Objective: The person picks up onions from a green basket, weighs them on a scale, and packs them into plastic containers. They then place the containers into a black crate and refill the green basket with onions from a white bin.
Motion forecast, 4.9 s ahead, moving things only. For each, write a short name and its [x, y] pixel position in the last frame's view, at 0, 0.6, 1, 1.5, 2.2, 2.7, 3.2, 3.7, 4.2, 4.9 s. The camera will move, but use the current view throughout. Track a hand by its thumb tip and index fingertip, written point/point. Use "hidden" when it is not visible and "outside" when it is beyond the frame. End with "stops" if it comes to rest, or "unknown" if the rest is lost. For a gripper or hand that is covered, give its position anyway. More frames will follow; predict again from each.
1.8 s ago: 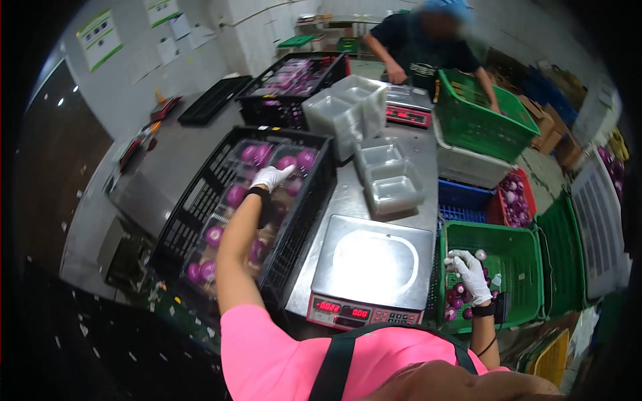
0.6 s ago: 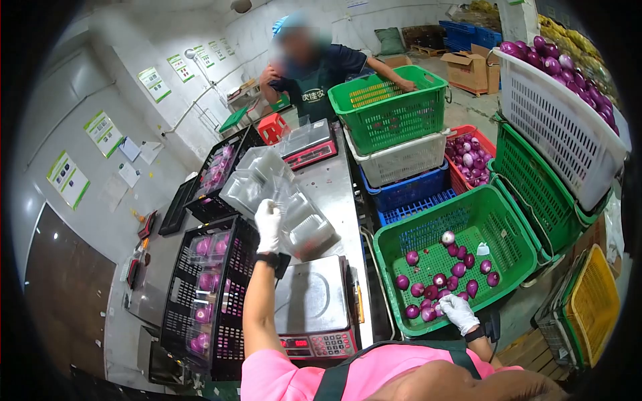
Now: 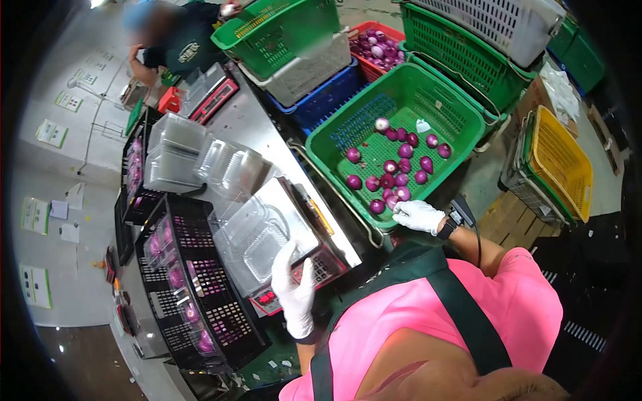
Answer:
small light purple onion: [403, 193] [403, 193] [403, 193] [401, 195] [385, 183] [432, 149] [467, 78] hidden outside outside
left hand: [310, 258]/[295, 242] [401, 205]/[394, 208] [395, 204]/[389, 205] [394, 202]/[388, 202] [393, 201]/[388, 203] [431, 174]/[412, 157] [483, 61]/[474, 61] unknown
right hand: [396, 218]/[399, 213] [421, 140]/[425, 145] [385, 168]/[382, 164] [396, 184]/[389, 180] [383, 168]/[375, 175] [434, 124]/[425, 137] unknown

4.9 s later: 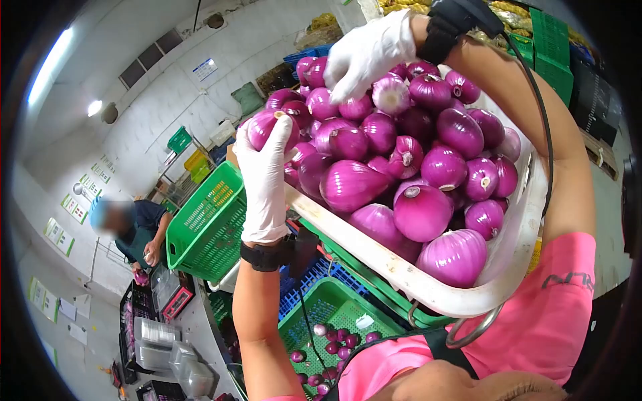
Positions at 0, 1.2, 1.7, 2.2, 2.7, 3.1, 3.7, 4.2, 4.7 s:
small light purple onion: [272, 131] [261, 132] [256, 133] [246, 137] [249, 138] [231, 192] outside outside outside
large dark purple onion: [353, 184] [353, 184] [353, 184] [335, 176] [321, 168] [311, 164] [221, 391] outside outside
left hand: [283, 115]/[268, 113] [268, 117]/[256, 117] [269, 119]/[258, 116] [255, 122]/[238, 127] [260, 123]/[239, 129] [196, 197]/[214, 180] outside outside outside
right hand: [342, 109]/[346, 94] [348, 203]/[318, 159] [361, 110]/[342, 78] [334, 194]/[289, 166] [316, 196]/[294, 181] [324, 173]/[282, 146] outside outside outside

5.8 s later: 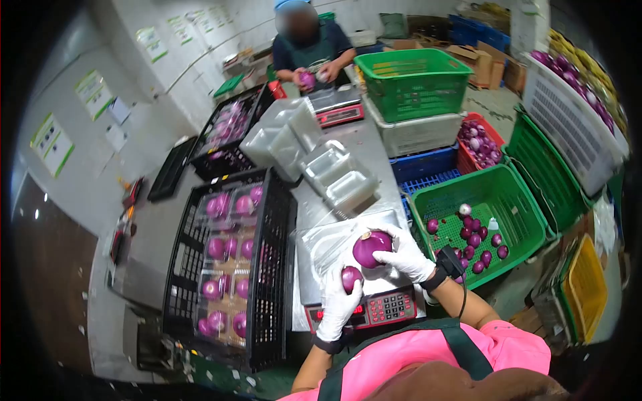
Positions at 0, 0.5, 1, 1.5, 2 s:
large dark purple onion: [372, 249] [528, 244] [619, 244] hidden [618, 136]
left hand: [359, 281]/[344, 266] [458, 262]/[452, 242] [590, 186]/[595, 175] [592, 112]/[593, 107] [604, 104]/[601, 97]
right hand: [377, 258]/[372, 229] [559, 239]/[548, 235] unknown

